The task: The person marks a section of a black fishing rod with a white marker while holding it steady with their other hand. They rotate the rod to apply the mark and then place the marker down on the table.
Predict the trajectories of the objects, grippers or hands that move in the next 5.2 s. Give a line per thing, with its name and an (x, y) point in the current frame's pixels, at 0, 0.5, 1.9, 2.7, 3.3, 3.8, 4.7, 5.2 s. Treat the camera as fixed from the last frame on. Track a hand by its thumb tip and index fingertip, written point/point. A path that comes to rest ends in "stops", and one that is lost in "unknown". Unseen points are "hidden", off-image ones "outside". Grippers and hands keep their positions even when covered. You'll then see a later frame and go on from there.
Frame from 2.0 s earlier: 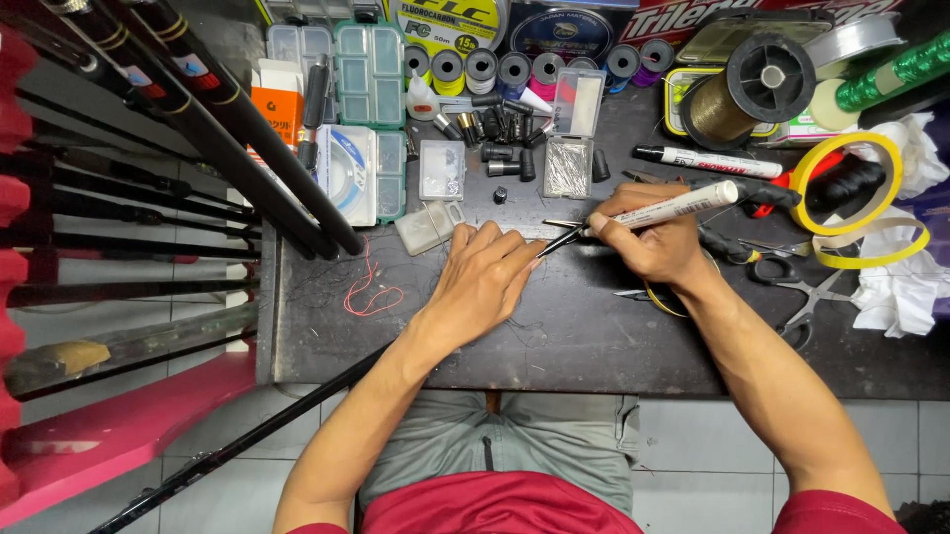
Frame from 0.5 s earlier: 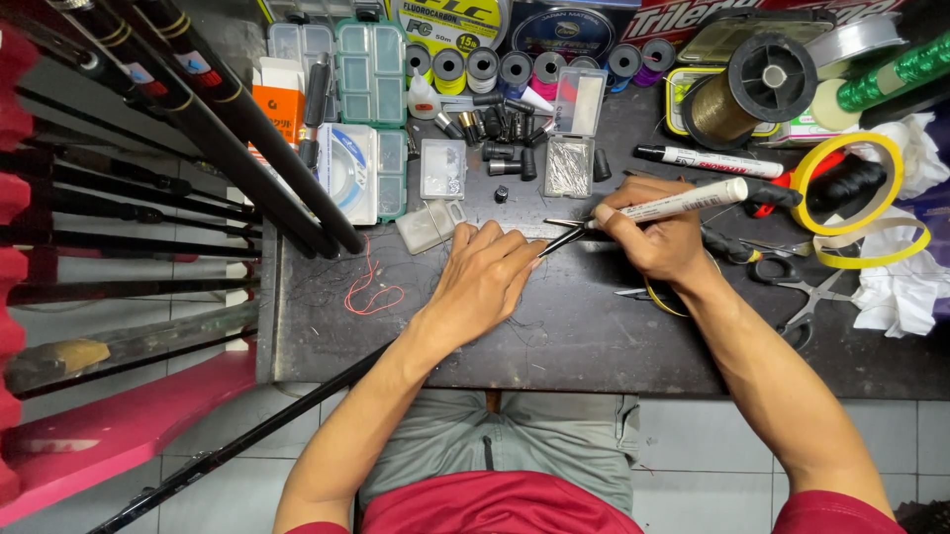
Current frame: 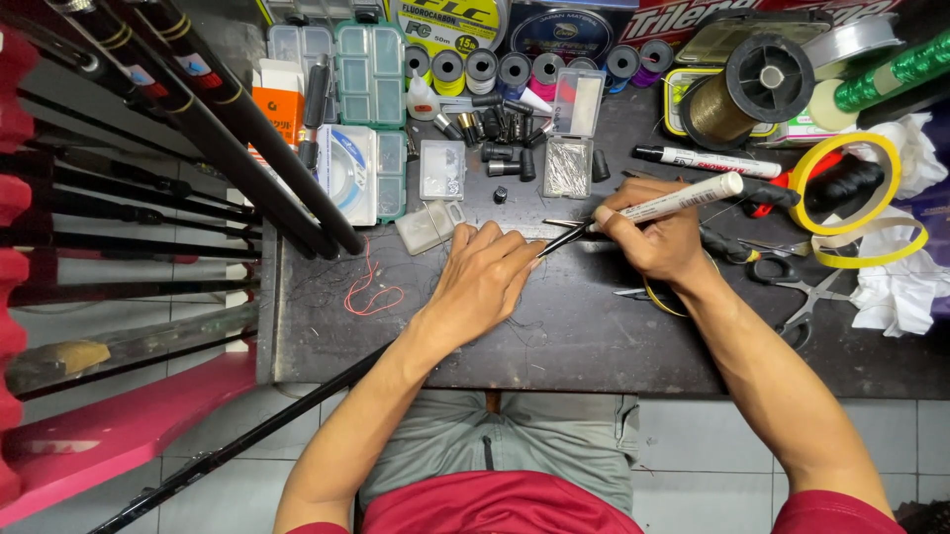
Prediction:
white marker: (672, 202) (672, 205) (645, 252) (620, 264) (600, 275) (615, 270) (604, 274) (653, 239)
black fishing rod: (335, 384) (335, 385) (333, 388) (319, 397) stops
left hand: (533, 261)/(544, 252) (533, 261)/(544, 252) (538, 278)/(543, 250) (539, 281)/(537, 250) (534, 284)/(527, 223) (540, 290)/(534, 230) (547, 291)/(540, 259) (531, 272)/(532, 261)
right hand: (594, 208)/(600, 228) (592, 211)/(597, 230) (595, 229)/(585, 217) (571, 248)/(562, 233) (546, 262)/(549, 249) (564, 252)/(561, 239) (557, 261)/(558, 243) (590, 226)/(594, 197)

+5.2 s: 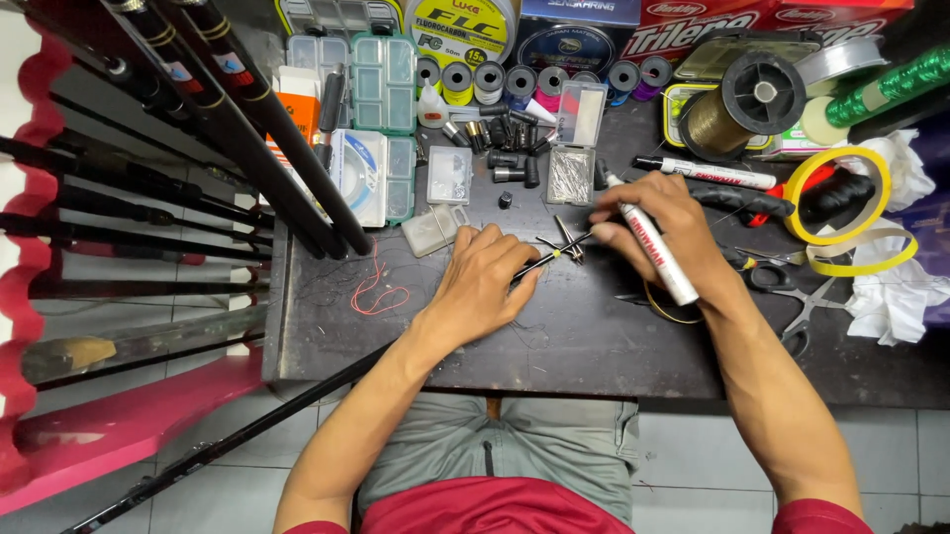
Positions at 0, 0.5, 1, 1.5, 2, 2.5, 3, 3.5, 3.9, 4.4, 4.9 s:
white marker: (653, 242) (655, 242) (642, 223) (641, 225) (635, 230) (634, 228) stops
right hand: (593, 229)/(597, 202) (577, 247)/(574, 238) (566, 238)/(564, 237) (566, 241)/(567, 242) (565, 241)/(569, 251) stops

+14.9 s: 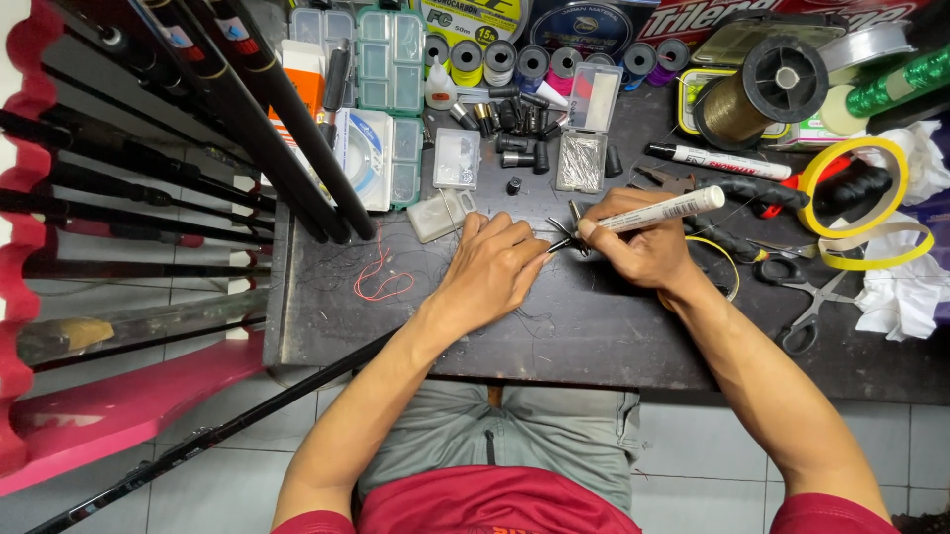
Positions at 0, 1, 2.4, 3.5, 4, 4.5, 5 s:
left hand: (546, 258)/(545, 257) (549, 256)/(553, 234) (546, 257)/(546, 254) stops

